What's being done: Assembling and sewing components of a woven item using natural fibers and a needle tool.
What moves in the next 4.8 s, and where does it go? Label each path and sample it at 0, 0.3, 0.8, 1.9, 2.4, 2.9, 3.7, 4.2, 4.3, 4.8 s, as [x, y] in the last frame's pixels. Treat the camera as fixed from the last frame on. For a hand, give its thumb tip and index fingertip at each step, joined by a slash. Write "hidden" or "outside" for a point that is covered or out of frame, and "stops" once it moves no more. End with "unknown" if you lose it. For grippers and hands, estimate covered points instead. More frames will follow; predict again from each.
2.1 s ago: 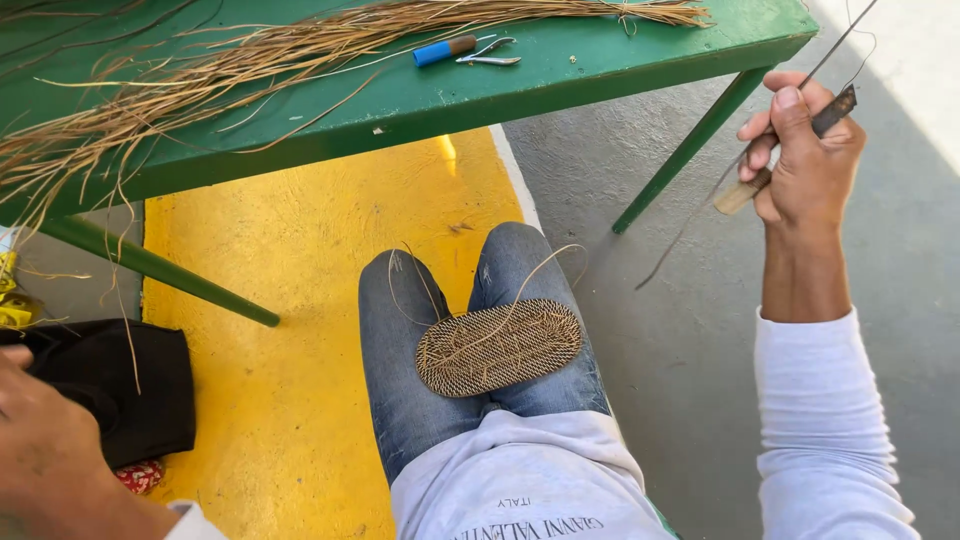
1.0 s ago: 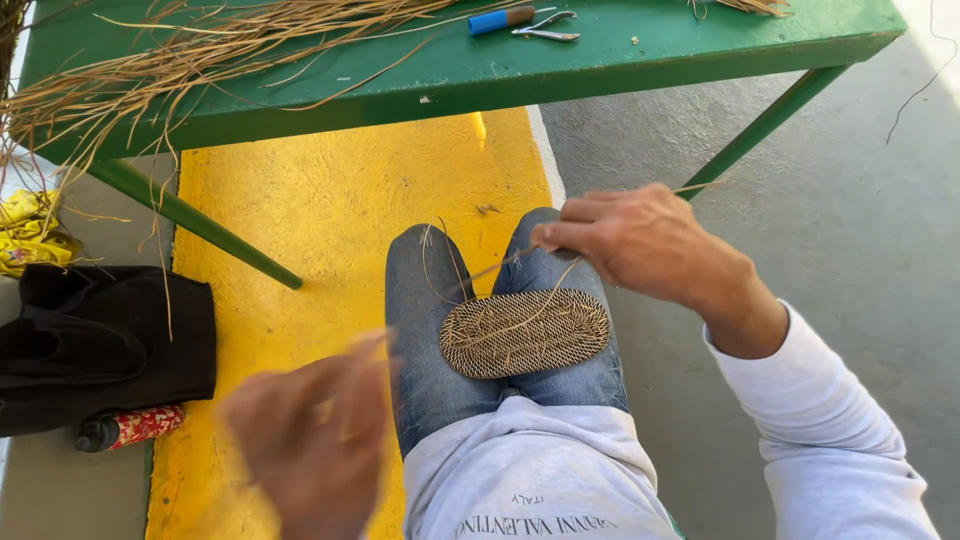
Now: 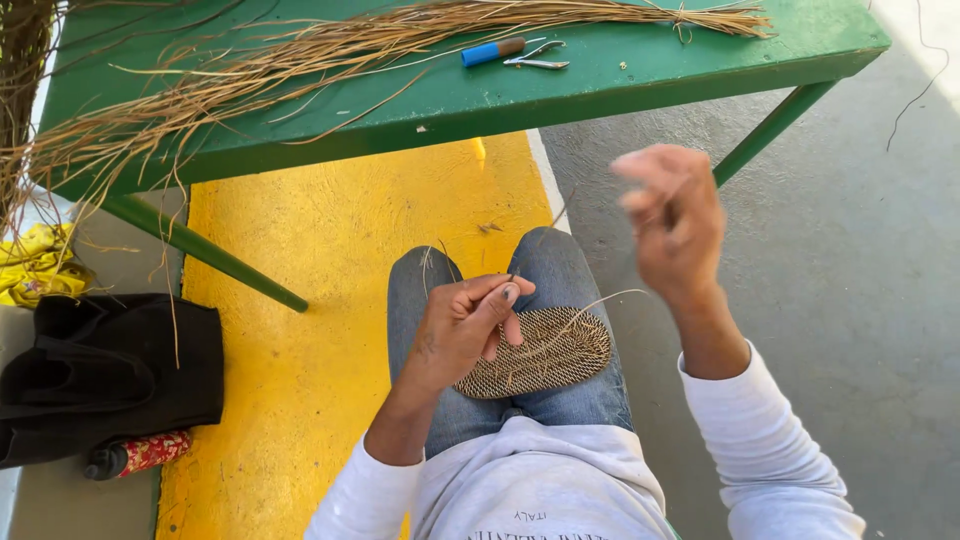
wooden-handled knife: [589, 247] [601, 241] [590, 244] [560, 272] [580, 263] [558, 277] [662, 235] [559, 273] [570, 261] [547, 281]
dark fiber strand: [522, 267] [543, 249] [539, 257] [534, 287] [540, 288] [533, 290] [493, 294] [520, 304] [520, 306] [511, 306]
left hand: [512, 290]/[533, 292] [525, 288]/[543, 295] [526, 289]/[547, 292] [528, 303]/[545, 308] [522, 315]/[538, 319] [524, 310]/[538, 312] [480, 324]/[494, 322] [510, 331]/[523, 325] [504, 334]/[517, 327] [502, 330]/[515, 327]
right hand: [600, 213]/[594, 199] [561, 230]/[547, 221] [555, 236]/[534, 227] [552, 279]/[549, 257] [580, 274]/[580, 250] [554, 281]/[551, 260] [667, 191]/[666, 168] [556, 281]/[558, 266] [582, 255]/[582, 246] [545, 289]/[539, 268]

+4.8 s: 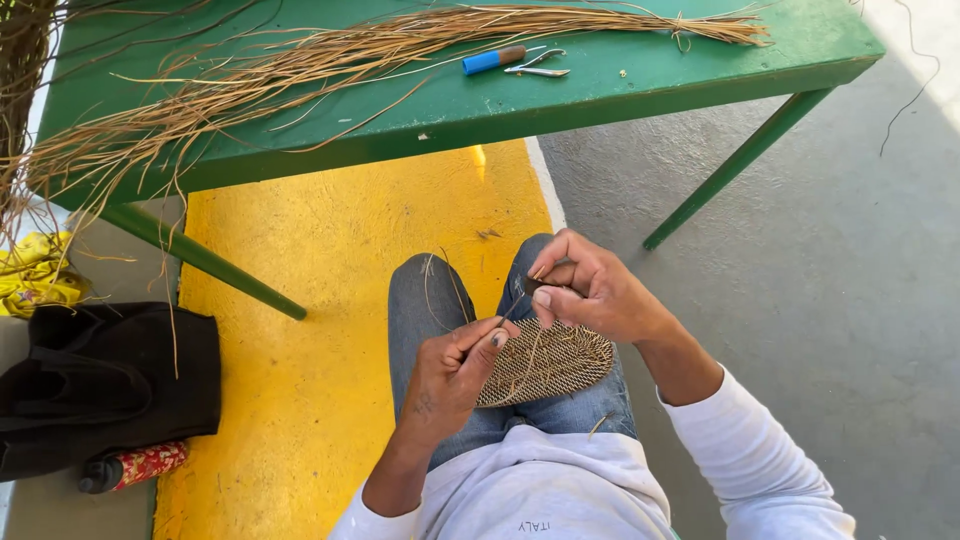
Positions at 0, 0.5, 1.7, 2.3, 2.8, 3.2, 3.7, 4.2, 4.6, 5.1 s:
wooden-handled knife: [546, 287] [586, 240] [643, 209] [629, 115] [618, 39] stops
dark fiber strand: [510, 310] [495, 314] [451, 318] [456, 312] [501, 283] [501, 300] [505, 296] [503, 312] stops
left hand: [501, 335]/[514, 332] [480, 347]/[496, 341] [439, 355]/[455, 339] [445, 332]/[457, 319] [496, 288]/[503, 286] [493, 319]/[497, 318] [498, 323]/[504, 326] [500, 331]/[508, 333] [501, 336]/[511, 345] [482, 344]/[495, 328]
right hand: [544, 293]/[538, 273] [600, 239]/[593, 219] [622, 180]/[618, 169] [582, 41]/[578, 26] [521, 265]/[511, 260] [524, 265]/[509, 262] [523, 263]/[506, 260] [527, 281]/[514, 296] [532, 301]/[514, 297] [560, 261]/[543, 249]

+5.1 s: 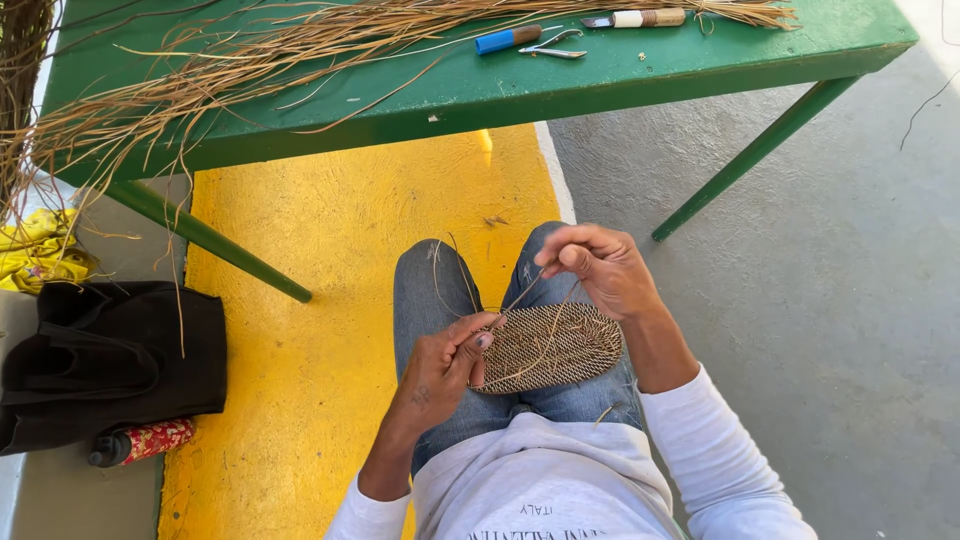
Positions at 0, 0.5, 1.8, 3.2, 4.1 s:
oval woven fiber piece: [545, 348] [545, 348] [538, 357] [507, 303] [524, 311]
dark fiber strand: [516, 301] [505, 306] [405, 309] [297, 363] [301, 390]
light tan fiber strand: [546, 342] [546, 342] [566, 286] [563, 245] [605, 244]
left hand: [489, 335]/[501, 318] [491, 330]/[503, 312] [401, 321]/[412, 317] [529, 280]/[522, 270] [507, 323]/[500, 310]
right hand: [569, 251]/[552, 239] [520, 290]/[506, 287] [495, 389]/[479, 312] [600, 296]/[601, 279] [576, 297]/[576, 288]

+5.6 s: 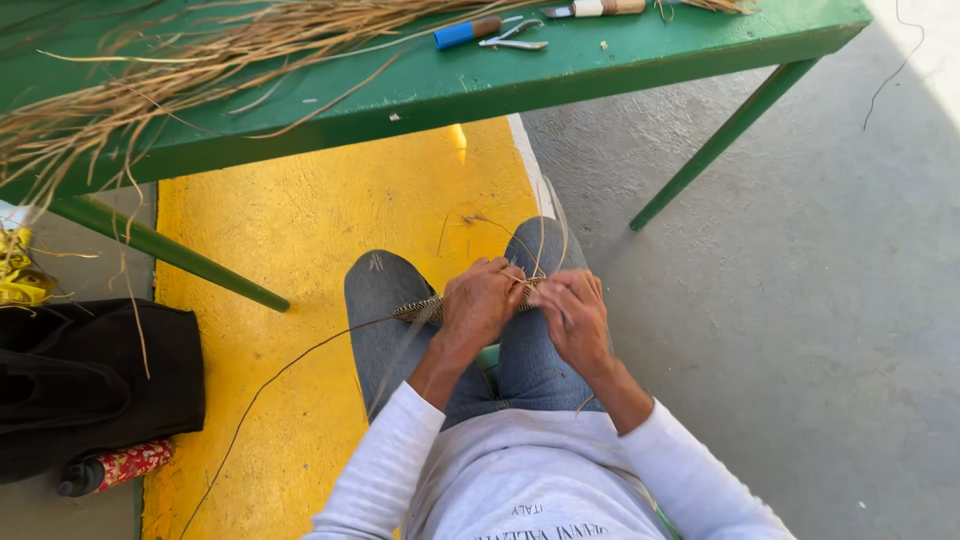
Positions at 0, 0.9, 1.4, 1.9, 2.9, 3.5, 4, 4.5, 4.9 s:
oval woven fiber piece: [468, 301] [476, 296] [476, 297] [479, 300] [481, 300] [481, 302] [479, 299] [502, 296] [497, 305]
dark fiber strand: [270, 381] [274, 377] [279, 375] [276, 374] [277, 374] [279, 376] [280, 378] [290, 372] [243, 350]
light tan fiber strand: [558, 225] [758, 252] [537, 413] [630, 333] [626, 329] [630, 337] [570, 314] [495, 92] [548, 134]
left hand: [526, 289]/[522, 282] [522, 274]/[518, 270] [520, 284]/[520, 273] [524, 279]/[516, 267] [522, 290]/[519, 282] [520, 293]/[519, 282] [518, 284]/[514, 278] [523, 283]/[520, 257] [489, 265]/[494, 253]
right hand: [537, 300]/[538, 293] [851, 175]/[834, 185] [720, 192]/[699, 197] [566, 212]/[564, 204] [538, 265]/[538, 263] [535, 268]/[535, 268] [600, 217]/[589, 213] [555, 274]/[556, 261] [555, 282]/[551, 271]

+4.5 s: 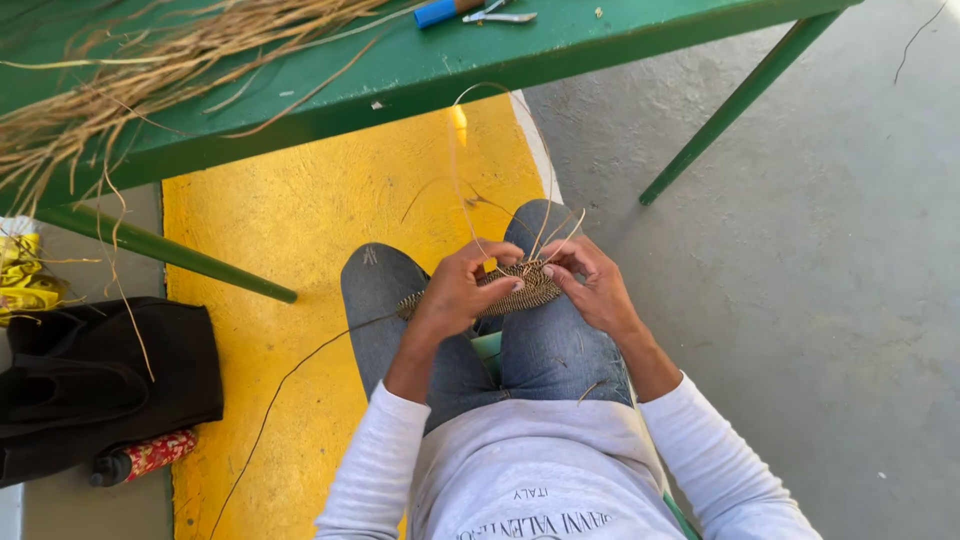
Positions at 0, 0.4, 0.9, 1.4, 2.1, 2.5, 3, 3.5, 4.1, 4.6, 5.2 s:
dark fiber strand: [285, 380] [237, 359] [278, 375] [277, 374] [291, 382] [287, 378] [283, 373] stops
light tan fiber strand: [477, 87] [533, 127] [570, 109] [557, 112] [531, 92] [547, 111] [523, 113] [521, 104] [512, 120] [425, 210] [371, 202]
left hand: [515, 280]/[511, 254] [479, 263]/[484, 252] [518, 282]/[522, 273] [520, 282]/[523, 269] [523, 277]/[523, 268] [522, 281]/[522, 275] stops
right hand: [549, 269]/[549, 256] [549, 277]/[544, 266] [551, 280]/[547, 268] [543, 276]/[542, 267] [547, 278]/[545, 266] [544, 279]/[542, 271] [539, 278]/[539, 268] [532, 303]/[534, 291] [528, 302]/[530, 289] [517, 331]/[514, 315] [514, 348]/[503, 330]

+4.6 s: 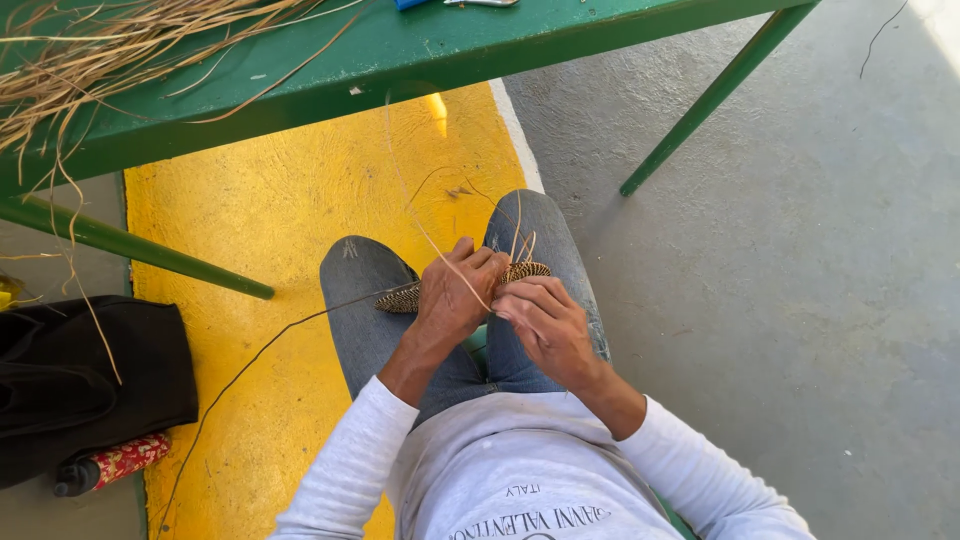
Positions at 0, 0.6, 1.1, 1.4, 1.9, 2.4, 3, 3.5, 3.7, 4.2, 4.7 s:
light tan fiber strand: [405, 195] [348, 186] [351, 94] [538, 77] [496, 180] [483, 174] [510, 233] [670, 369] [534, 385] [539, 185] [536, 276]
right hand: [503, 322]/[499, 305] [500, 339]/[488, 321] [506, 345]/[509, 336] [545, 289]/[548, 273] [533, 264]/[531, 259] [508, 247]/[515, 243] [527, 279]/[526, 265] [643, 357]/[632, 347] [614, 270]/[586, 249] [516, 248]/[512, 247] [517, 254]/[517, 253]

